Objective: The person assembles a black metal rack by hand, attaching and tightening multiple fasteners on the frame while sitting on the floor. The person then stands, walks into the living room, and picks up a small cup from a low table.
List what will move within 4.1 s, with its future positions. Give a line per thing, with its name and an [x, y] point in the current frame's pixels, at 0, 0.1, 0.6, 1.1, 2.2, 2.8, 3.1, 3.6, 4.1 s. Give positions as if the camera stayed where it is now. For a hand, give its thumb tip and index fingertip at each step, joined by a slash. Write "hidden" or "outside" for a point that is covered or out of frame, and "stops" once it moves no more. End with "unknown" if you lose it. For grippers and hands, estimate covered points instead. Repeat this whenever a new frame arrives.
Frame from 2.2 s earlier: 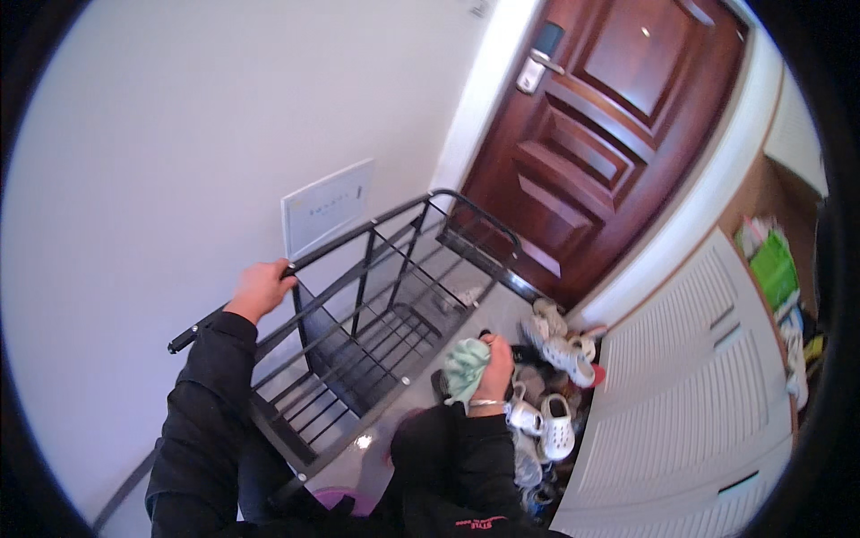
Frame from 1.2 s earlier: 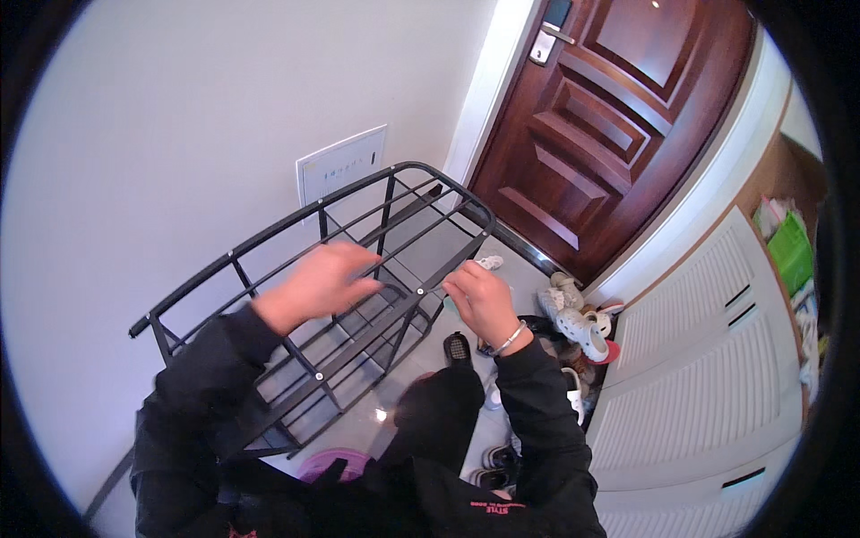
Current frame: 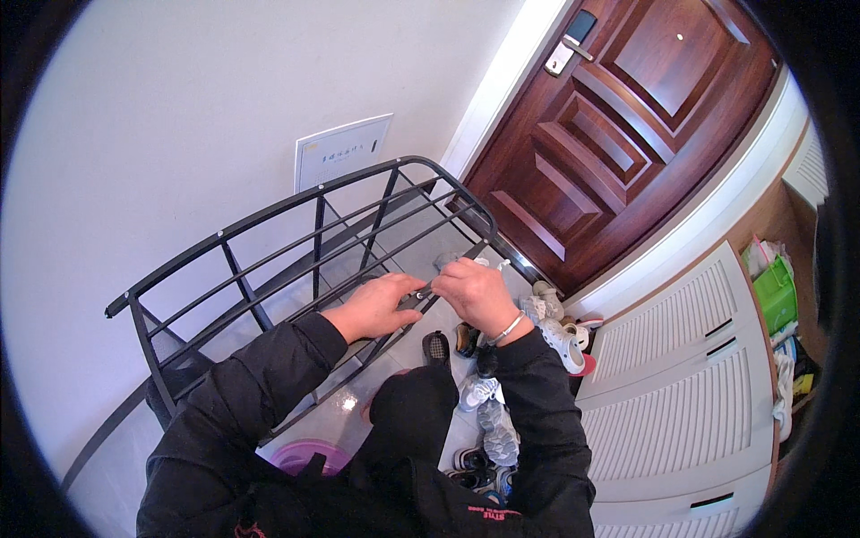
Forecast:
light green cloth: hidden hidden [499, 265] [508, 286] [497, 272] [497, 275] [499, 280] [502, 293] hidden
left hand: [417, 318]/[422, 284] [417, 319]/[422, 284] [415, 316]/[423, 286] [418, 295]/[421, 285] [418, 287]/[420, 278] [417, 291]/[418, 282] [419, 292]/[416, 285] [422, 292]/[419, 286] [438, 275]/[433, 270]
right hand: [442, 292]/[441, 288] [441, 292]/[441, 288] [437, 289]/[441, 288] [449, 295]/[451, 294] [429, 282]/[438, 281] [431, 287]/[438, 286] [426, 288]/[437, 285] [430, 289]/[438, 290] [445, 268]/[455, 271]

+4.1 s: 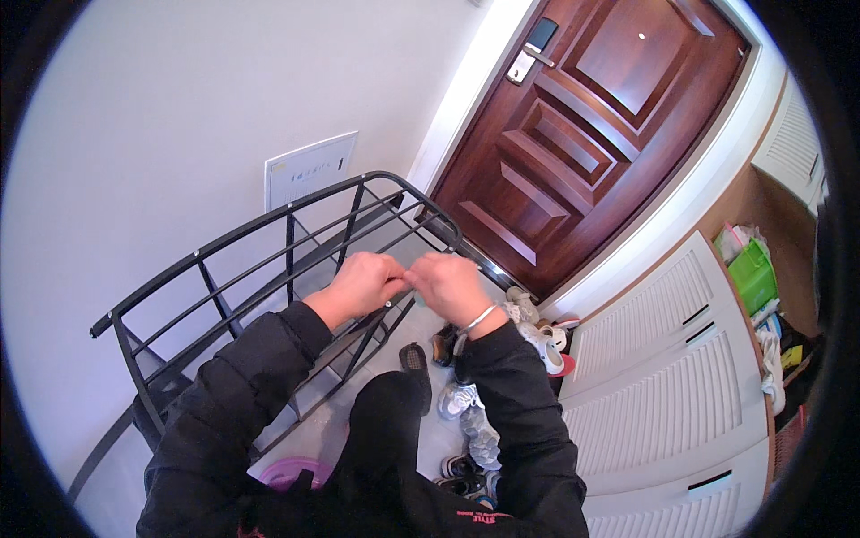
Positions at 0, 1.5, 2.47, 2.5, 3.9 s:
left hand: [405, 285]/[400, 280] [449, 250]/[445, 248] [449, 251]/[447, 246] [448, 251]/[447, 246] [441, 261]/[447, 250]
right hand: [411, 277]/[421, 279] [457, 243]/[463, 246] stops

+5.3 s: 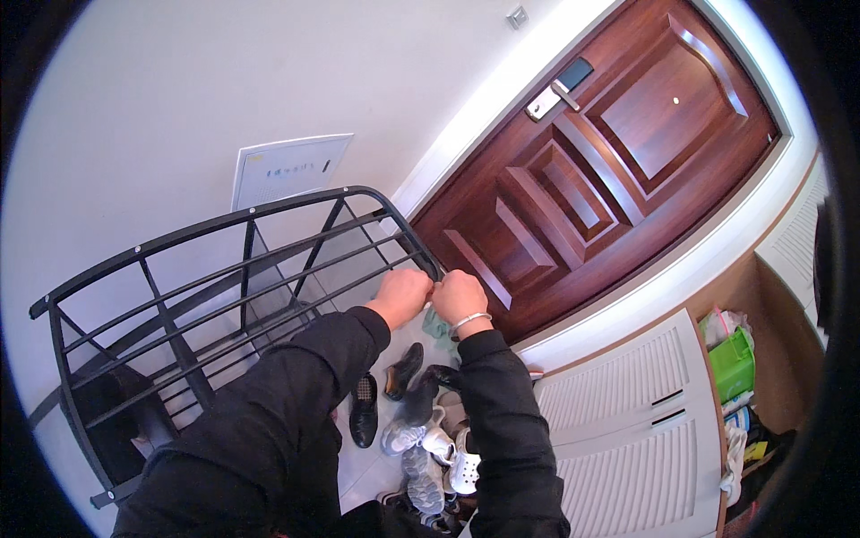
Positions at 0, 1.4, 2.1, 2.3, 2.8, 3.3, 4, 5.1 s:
light green cloth: [437, 324] [497, 266] [485, 268] [479, 269] [431, 319] [413, 322] stops
left hand: [424, 296]/[420, 296] [425, 300]/[418, 295] [424, 300]/[421, 296] [424, 301]/[421, 295] [417, 294]/[416, 290] [424, 289]/[406, 286] [411, 282]/[406, 277] [415, 298]/[413, 293]
right hand: [438, 287]/[444, 290] [448, 298]/[447, 294] [442, 300]/[440, 290] [437, 301]/[437, 289] [429, 295]/[426, 288] [417, 294]/[418, 288] [417, 292]/[420, 286] [418, 297]/[421, 297]

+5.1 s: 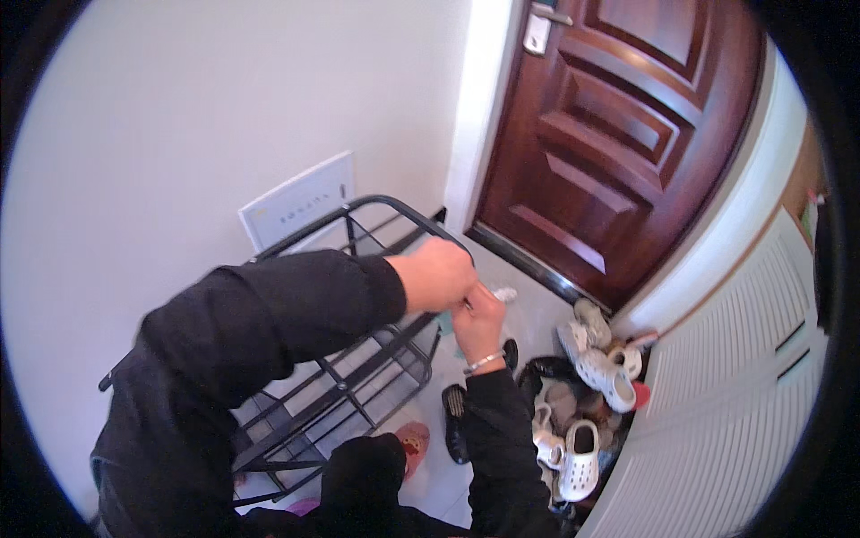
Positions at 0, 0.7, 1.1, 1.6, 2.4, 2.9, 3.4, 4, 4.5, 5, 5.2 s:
light green cloth: [447, 323] [465, 280] [415, 218] [415, 219] [415, 218] [413, 218] [411, 220] [409, 214] [305, 260] [290, 273] [287, 273]
small silver hex key: hidden hidden [344, 201] [349, 204] [350, 203] hidden hidden hidden hidden [259, 252] [258, 255]
left hand: [444, 294]/[442, 290] [406, 216]/[400, 219] [340, 192]/[336, 193] [347, 196]/[343, 196] [345, 197]/[341, 198] [339, 199]/[337, 197] [335, 198]/[342, 198] [341, 193]/[338, 195] [264, 230]/[263, 228] [256, 249]/[256, 248] [255, 249]/[256, 248]
right hand: [451, 292]/[455, 291] [447, 230]/[445, 213] [362, 203]/[356, 203] [358, 212]/[355, 205] [356, 207]/[355, 205] [349, 206]/[352, 204] [351, 206]/[358, 203] [350, 201]/[357, 203] [272, 243]/[277, 238] [265, 259]/[269, 255] [264, 259]/[267, 255]

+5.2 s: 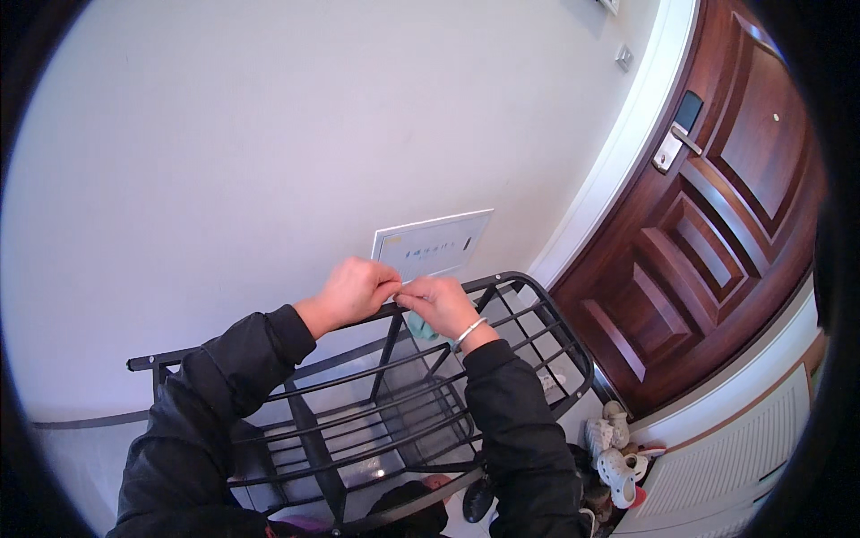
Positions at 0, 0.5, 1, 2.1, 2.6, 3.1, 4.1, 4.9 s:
light green cloth: [421, 324] [422, 324] [431, 329] [418, 325] [417, 326] [417, 325] [415, 324] [491, 435]
small silver hex key: [395, 295] hidden hidden hidden hidden hidden hidden [437, 238]
left hand: [395, 288]/[394, 286] [400, 288]/[396, 287] [404, 289]/[398, 287] [390, 287]/[380, 292] [386, 288]/[385, 289] [387, 291]/[381, 290] [379, 284]/[387, 286] [426, 231]/[413, 236]
right hand: [399, 300]/[401, 296] [401, 300]/[403, 295] [407, 302]/[404, 294] [397, 297]/[399, 291] [396, 297]/[399, 294] [394, 299]/[398, 295] [395, 301]/[400, 301] [507, 392]/[499, 381]

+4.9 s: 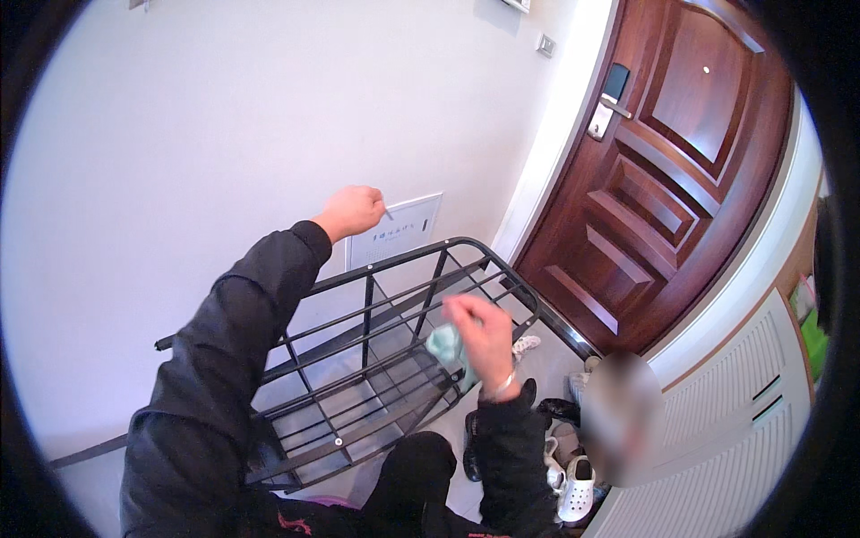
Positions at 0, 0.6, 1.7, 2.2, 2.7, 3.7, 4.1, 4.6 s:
light green cloth: [447, 348] [362, 450] [358, 371] [407, 384] [317, 367] [34, 325] [62, 224] [47, 258]
small silver hex key: [388, 213] [212, 420] hidden hidden hidden hidden hidden hidden
left hand: [379, 208]/[371, 215] [203, 415]/[211, 419] [343, 370]/[339, 369] [327, 390]/[329, 384] [293, 343]/[292, 354] [23, 304]/[26, 302] [49, 221]/[54, 220] [34, 247]/[41, 246]
right hand: [450, 310]/[446, 305] [369, 408]/[369, 397] [367, 352]/[369, 347] [339, 383]/[345, 370] [323, 312]/[316, 318] [39, 277]/[40, 288] [71, 188]/[69, 199] [52, 217]/[53, 235]

